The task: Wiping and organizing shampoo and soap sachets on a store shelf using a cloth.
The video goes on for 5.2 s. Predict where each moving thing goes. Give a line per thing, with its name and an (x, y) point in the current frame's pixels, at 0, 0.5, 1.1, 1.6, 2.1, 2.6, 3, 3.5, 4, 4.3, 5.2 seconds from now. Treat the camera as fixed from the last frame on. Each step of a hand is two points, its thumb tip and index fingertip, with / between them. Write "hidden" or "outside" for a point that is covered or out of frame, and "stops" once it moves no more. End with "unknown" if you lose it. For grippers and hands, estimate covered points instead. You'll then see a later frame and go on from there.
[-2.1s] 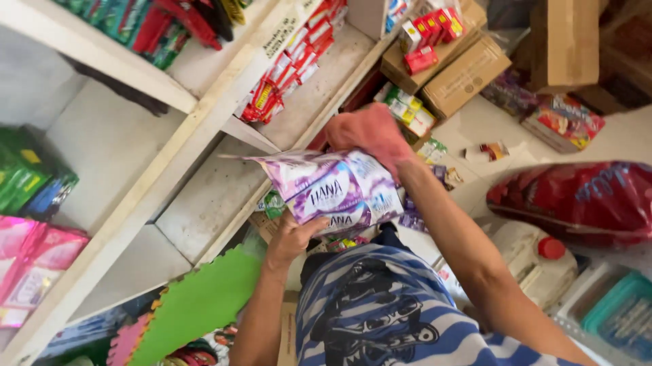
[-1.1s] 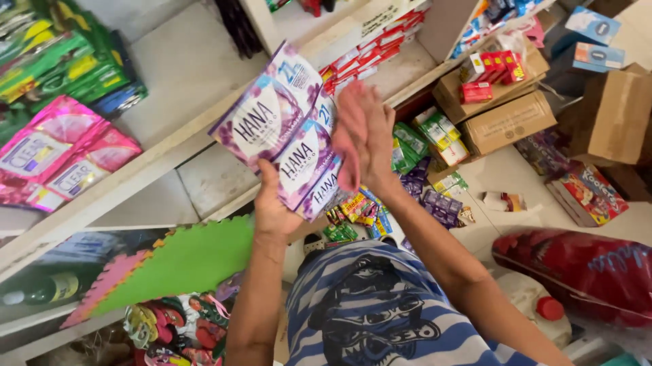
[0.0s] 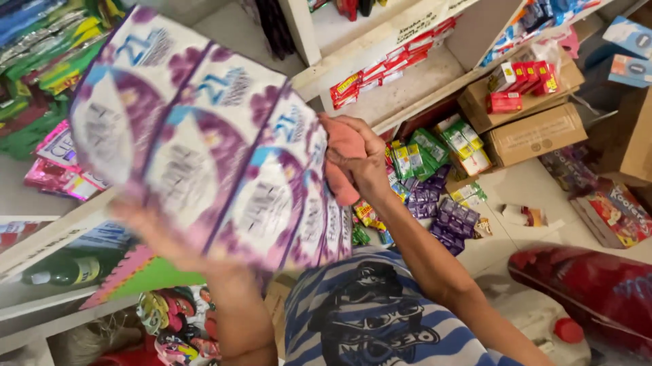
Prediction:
purple and white Hana shampoo sachet strip: (219, 153) (276, 208) (283, 252) (267, 238) (268, 221) (277, 223) (280, 243) (291, 209) (305, 189) (303, 192) (270, 153)
pink cleaning cloth: (341, 158) (277, 198) (275, 202) (299, 178) (291, 173) (300, 151) (303, 171) (338, 159) (361, 138) (293, 122) (374, 168)
left hand: (166, 164)/(191, 118) (234, 188)/(250, 144) (242, 192)/(277, 161) (219, 196)/(273, 164) (240, 220)/(267, 190) (262, 217)/(266, 197) (289, 198)/(288, 183) (305, 206)/(310, 194) (327, 245)/(334, 238) (330, 266)/(338, 261) (283, 187)/(270, 168)
right hand: (325, 153)/(331, 119) (263, 194)/(255, 157) (277, 222)/(277, 183) (288, 204)/(288, 174) (283, 188)/(288, 165) (295, 157)/(301, 129) (297, 181)/(295, 166) (334, 174)/(330, 173) (348, 169)/(348, 154) (289, 153)/(283, 133) (364, 182)/(363, 145)

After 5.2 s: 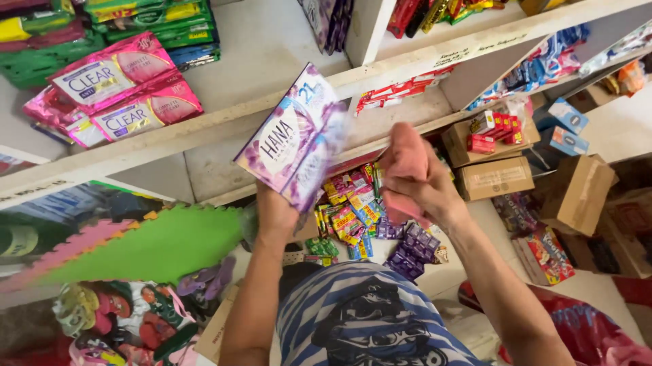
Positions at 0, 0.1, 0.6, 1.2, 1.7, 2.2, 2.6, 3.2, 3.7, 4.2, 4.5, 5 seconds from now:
purple and white Hana shampoo sachet strip: (295, 140) (290, 147) (294, 174) (259, 158) (214, 132) (185, 129) (190, 182) (230, 130) (223, 130) (239, 146) (207, 133) (266, 138)
pink cleaning cloth: (405, 168) (417, 164) (393, 132) (348, 73) (311, 62) (321, 67) stops
left hand: (301, 176)/(291, 155) (265, 163)/(273, 142) (261, 192)/(264, 169) (241, 181)/(229, 157) (198, 163)/(182, 140) (127, 163)/(99, 129) (60, 203)/(55, 145) (162, 171)/(149, 117) (199, 166)/(154, 134) (166, 135)/(118, 106) (113, 125)/(71, 109) (168, 146)/(154, 117)
right hand: (394, 180)/(400, 145) (402, 178)/(420, 126) (347, 179)/(339, 165) (339, 88)/(330, 69) (310, 65)/(304, 46) (305, 186)/(296, 174) (326, 132)/(328, 130) (290, 62)/(281, 60) (274, 72)/(264, 72) (287, 135)/(275, 125) (313, 202)/(308, 179) (370, 92)/(347, 70)

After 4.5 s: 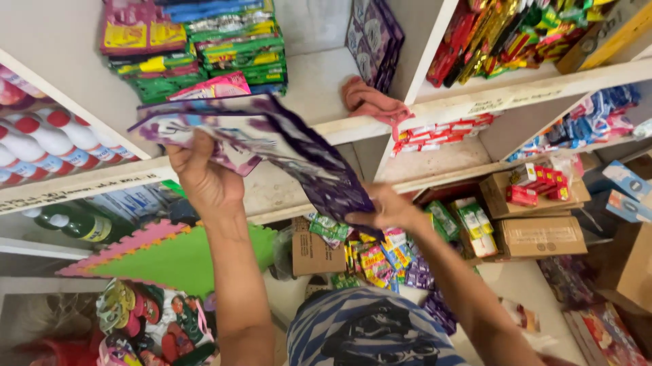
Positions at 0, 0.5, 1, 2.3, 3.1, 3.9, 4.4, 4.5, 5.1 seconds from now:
purple and white Hana shampoo sachet strip: (270, 147) (317, 154) (309, 135) (323, 121) (342, 16) (361, 34) (369, 45) (369, 46) (364, 48)
pink cleaning cloth: (372, 103) (372, 103) (372, 103) (372, 103) (372, 103) (372, 103) (366, 45) (375, 35) (455, 77)
left hand: (207, 133)/(182, 118) (242, 152)/(235, 130) (272, 133)/(255, 112) (298, 143)/(301, 126) (326, 66)/(333, 60) (359, 28)/(354, 16) (357, 25)/(355, 15) (360, 27)/(356, 14) (356, 32)/(350, 17)
right hand: (349, 219)/(346, 199) (410, 124)/(391, 105) (360, 126)/(328, 115) (362, 119)/(373, 102) (365, 37)/(365, 22) (374, 48)/(377, 42) (370, 128)/(368, 113) (372, 128)/(370, 121) (512, 110)/(505, 95)

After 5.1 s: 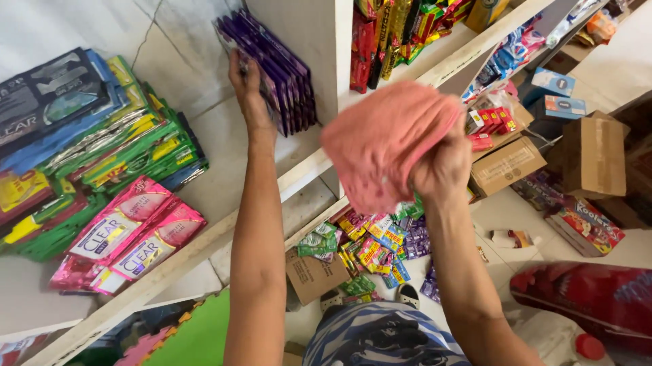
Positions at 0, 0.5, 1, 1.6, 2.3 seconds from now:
pink cleaning cloth: (387, 142) (346, 130) (359, 122) (385, 149) (399, 176)
left hand: (251, 64)/(236, 48) (236, 68)/(223, 57) (249, 67)/(243, 54) (310, 104)/(248, 50) (310, 101)/(242, 49)
right hand: (449, 102)/(434, 87) (358, 101)/(355, 92) (350, 135)/(348, 119) (384, 158)/(381, 154) (399, 174)/(397, 170)

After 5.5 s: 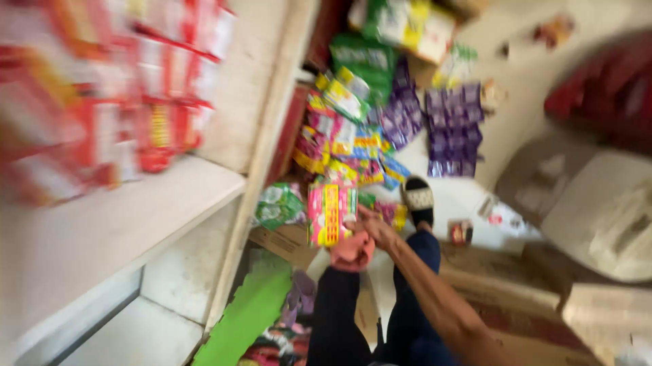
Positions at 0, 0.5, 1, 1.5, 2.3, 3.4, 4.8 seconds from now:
pink cleaning cloth: (352, 251) outside hidden hidden hidden hidden outside
pink and yellow Palmolive sachet pack: (332, 215) outside outside outside outside outside hidden
right hand: (347, 224)/(342, 206) outside unknown

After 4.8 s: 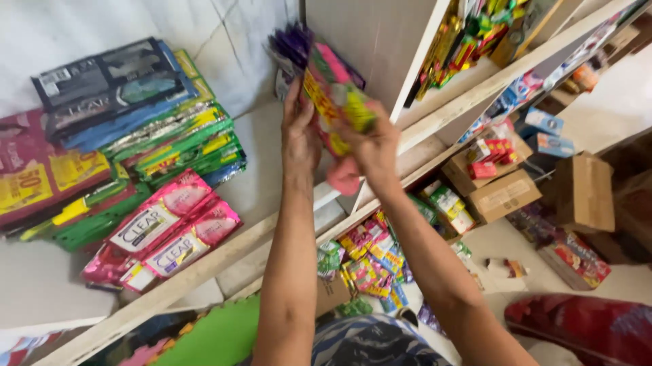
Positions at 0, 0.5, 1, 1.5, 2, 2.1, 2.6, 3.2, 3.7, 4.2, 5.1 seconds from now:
purple and white Hana shampoo sachet strip: (290, 56) (290, 56) (290, 56) (290, 56) (290, 56) (290, 56) (290, 56) (290, 56) (290, 56) (290, 56) (335, 94)
pink cleaning cloth: (344, 175) (376, 175) (339, 169) (324, 136) (347, 144) (347, 147) (336, 112) (328, 126) (318, 118) (353, 138) (422, 271)
pink and yellow Palmolive sachet pack: (336, 102) (345, 113) (325, 92) (272, 109) (268, 125) (267, 125) (258, 121) (257, 127) (260, 132) (272, 130) (272, 130)
left hand: (306, 105)/(301, 77) (264, 107)/(307, 86) (265, 107)/(294, 85) (328, 106)/(327, 99) (338, 117)/(329, 115) (334, 118)/(327, 117) (363, 129)/(350, 113) (367, 132)/(355, 121) (367, 130)/(349, 129) (365, 130)/(327, 102) (362, 132)/(322, 93)
right hand: (335, 125)/(347, 106) (371, 113)/(372, 104) (338, 126)/(352, 110) (295, 96)/(294, 65) (307, 114)/(310, 99) (302, 128)/(298, 107) (291, 129)/(282, 126) (274, 120)/(267, 105) (266, 134)/(240, 111) (339, 104)/(338, 95) (411, 235)/(411, 233)

